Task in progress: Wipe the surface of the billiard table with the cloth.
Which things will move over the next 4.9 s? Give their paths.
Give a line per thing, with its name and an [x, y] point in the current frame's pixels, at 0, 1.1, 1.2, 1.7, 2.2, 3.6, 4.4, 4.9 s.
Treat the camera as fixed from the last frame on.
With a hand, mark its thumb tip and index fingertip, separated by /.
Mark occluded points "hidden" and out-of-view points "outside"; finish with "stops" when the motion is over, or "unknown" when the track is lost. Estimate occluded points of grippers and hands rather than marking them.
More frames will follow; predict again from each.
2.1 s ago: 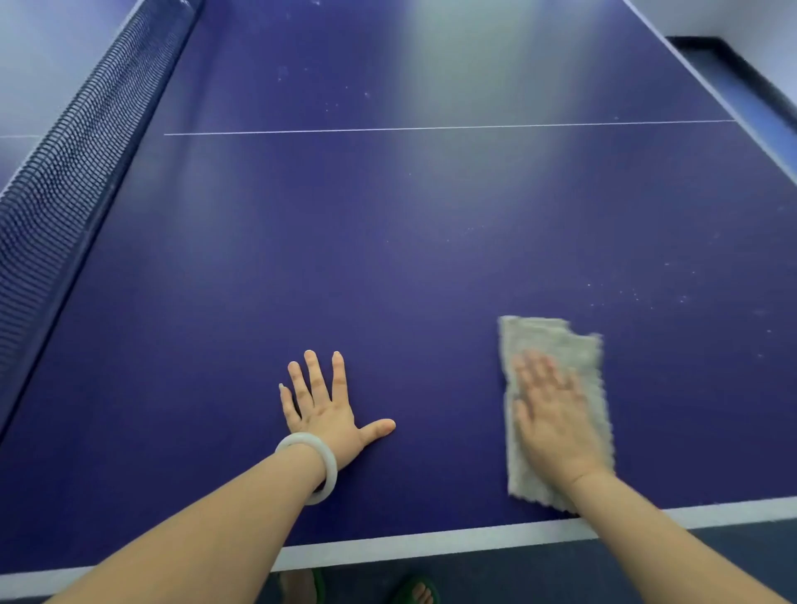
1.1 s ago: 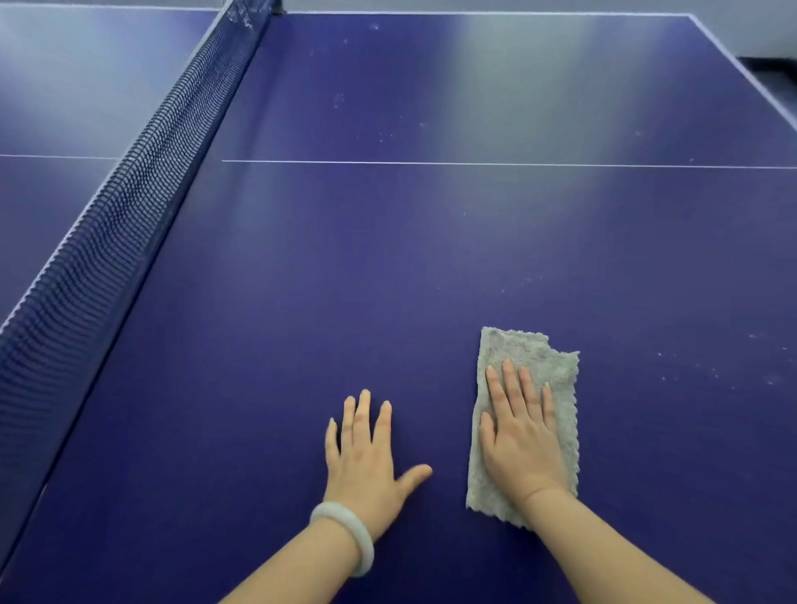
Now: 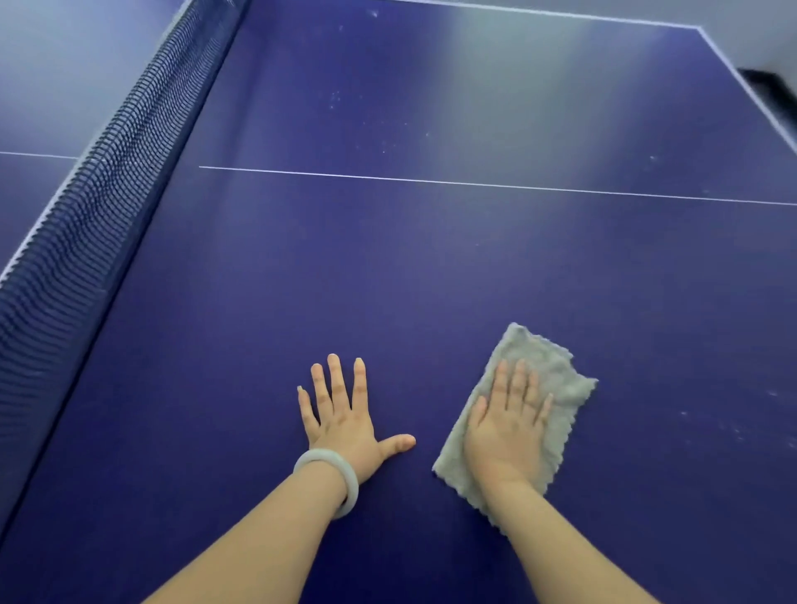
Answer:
gray cleaning cloth: [513, 425] [607, 541] [621, 570] [600, 581] [668, 574] outside outside outside
left hand: [417, 432]/[350, 359] [510, 545]/[469, 443] [514, 548]/[469, 444] [512, 547]/[471, 446] [514, 549]/[473, 446] [628, 574]/[552, 475] [626, 564]/[548, 468] [767, 572]/[679, 490]
right hand: [491, 397]/[518, 362] [576, 520]/[583, 463] [587, 550]/[595, 492] [562, 552]/[581, 498] [626, 545]/[636, 510] outside/[656, 542] outside outside

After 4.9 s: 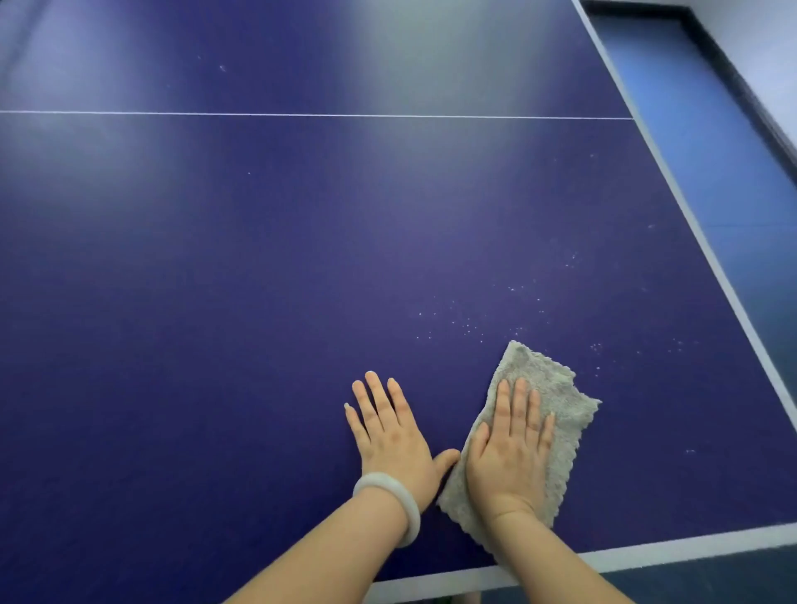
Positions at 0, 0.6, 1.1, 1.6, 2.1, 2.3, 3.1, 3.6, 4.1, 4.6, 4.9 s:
gray cleaning cloth: [517, 448] [653, 449] [667, 496] [751, 471] [776, 480] [790, 482] [748, 409] [667, 364] [636, 377] [682, 445] [588, 379]
left hand: [457, 440]/[384, 378] [458, 443]/[386, 376] [532, 432]/[442, 384] [551, 434]/[448, 384] [559, 438]/[451, 385] [562, 438]/[452, 385] [561, 437]/[452, 383] [560, 436]/[450, 384] [562, 431]/[455, 386] [548, 430]/[456, 388] [524, 419]/[446, 377]
right hand: [490, 422]/[511, 386] [617, 436]/[612, 389] [631, 499]/[617, 447] [719, 452]/[720, 407] [746, 449]/[771, 417] [762, 456]/[785, 423] [722, 384]/[733, 349] [639, 352]/[633, 313] [611, 357]/[621, 320] [657, 420]/[679, 387] [560, 360]/[581, 324]

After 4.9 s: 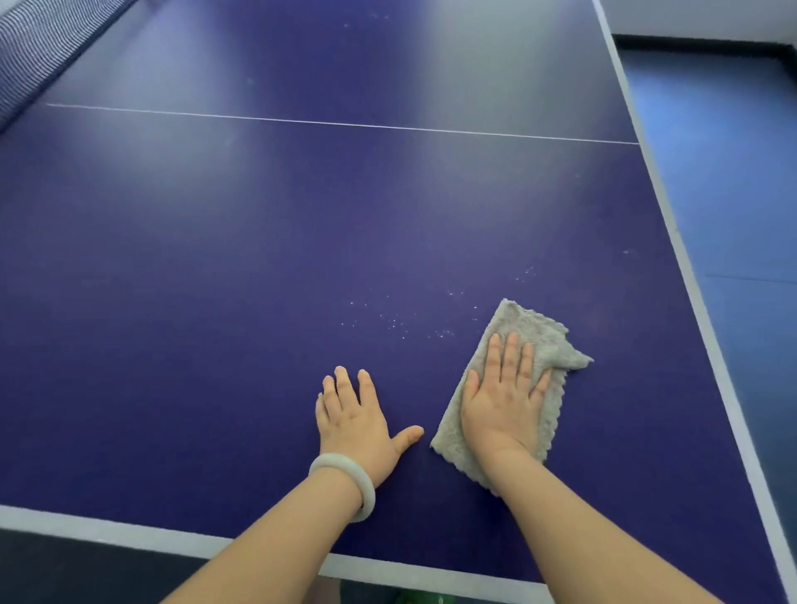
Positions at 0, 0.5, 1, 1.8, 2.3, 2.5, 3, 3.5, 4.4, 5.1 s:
gray cleaning cloth: [506, 395] [510, 394] [446, 301] [458, 346] [425, 323] [394, 376] [404, 342] [481, 328] [542, 302] [612, 281]
left hand: [421, 420]/[357, 365] [331, 386]/[293, 298] [332, 384]/[289, 297] [333, 386]/[288, 297] [333, 387]/[288, 297] [333, 387]/[288, 298] [333, 386]/[287, 297] [334, 374]/[290, 293] [477, 315]/[392, 268] [482, 310]/[394, 266]
right hand: [479, 370]/[508, 336] [486, 370]/[519, 340] [422, 281]/[443, 252] [441, 321]/[465, 294] [406, 306]/[419, 275] [371, 366]/[381, 329] [385, 324]/[402, 291] [451, 318]/[456, 284] [510, 296]/[507, 261] [581, 274]/[584, 240]

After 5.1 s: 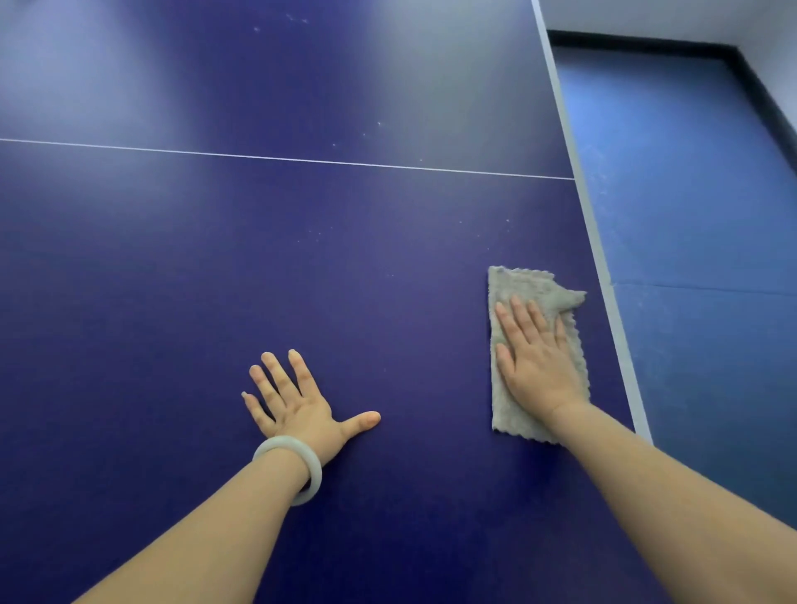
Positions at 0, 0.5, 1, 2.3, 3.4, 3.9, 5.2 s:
gray cleaning cloth: [538, 354] [555, 471] [614, 485] [468, 385] [522, 228] [546, 280] [482, 377]
left hand: [385, 404]/[282, 349] [385, 407]/[289, 350] [386, 411]/[291, 352] [383, 410]/[285, 353] [434, 384]/[393, 299] [435, 384]/[393, 299] [308, 350]/[251, 285]
right hand: [505, 344]/[508, 303] [517, 463]/[513, 411] [572, 469]/[571, 418] [437, 368]/[448, 324] [496, 212]/[502, 187] [521, 262]/[533, 235] [454, 356]/[477, 320]

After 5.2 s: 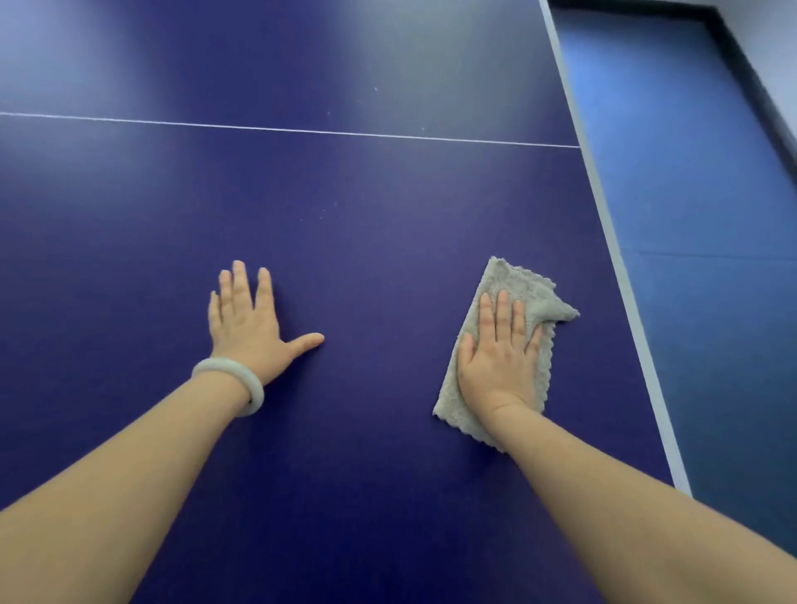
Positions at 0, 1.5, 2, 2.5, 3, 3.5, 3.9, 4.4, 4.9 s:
gray cleaning cloth: [501, 351] [424, 192] [396, 194] [398, 234] [292, 350] [289, 349] [302, 327] [393, 302] [236, 353]
left hand: [323, 333]/[257, 267] [259, 304]/[172, 250] [264, 309]/[175, 249] [259, 310]/[175, 248] [261, 309]/[176, 251] [79, 388]/[23, 314] [101, 402]/[17, 315] [109, 403]/[28, 317] [111, 403]/[29, 317]
right hand: [473, 332]/[493, 294] [401, 172]/[417, 148] [369, 183]/[372, 155] [371, 225]/[377, 193] [263, 334]/[287, 299] [265, 332]/[281, 288] [279, 301]/[308, 266] [364, 277]/[391, 248] [209, 339]/[231, 294]

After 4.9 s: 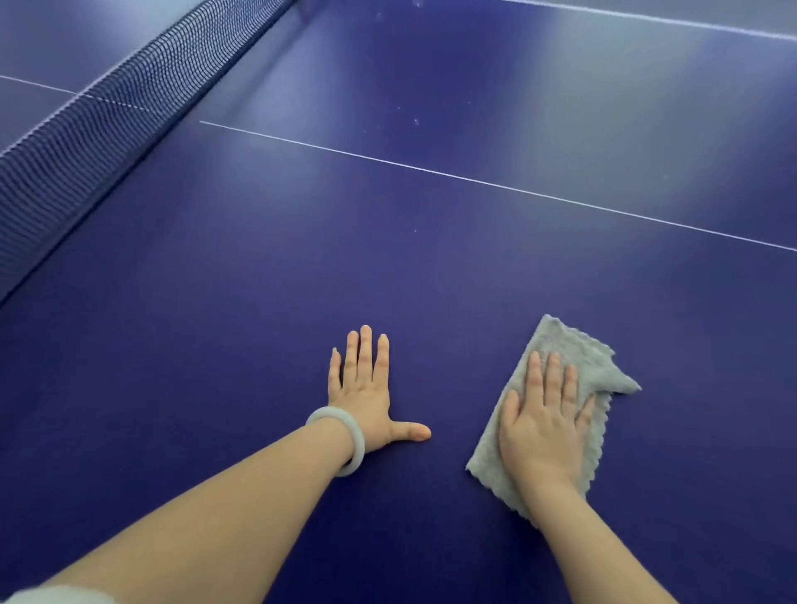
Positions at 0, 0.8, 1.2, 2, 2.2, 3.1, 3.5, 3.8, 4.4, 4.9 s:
gray cleaning cloth: [548, 416] [509, 354] [483, 239] [411, 279] [492, 292] [391, 323] [388, 242] [296, 201] [283, 223] [271, 290]
left hand: [434, 430]/[380, 333] [362, 348]/[302, 274] [362, 348]/[300, 274] [360, 351]/[303, 274] [361, 349]/[303, 274] [228, 283]/[172, 233] [214, 274]/[167, 232] [228, 282]/[172, 236] [231, 287]/[172, 235] [208, 292]/[177, 240]
right hand: [521, 393]/[547, 356] [489, 324]/[518, 295] [460, 219]/[477, 198] [378, 275]/[373, 244] [466, 280]/[476, 247] [375, 304]/[393, 268] [368, 218]/[393, 197] [269, 192]/[268, 169] [255, 215]/[257, 191] [248, 275]/[269, 240]

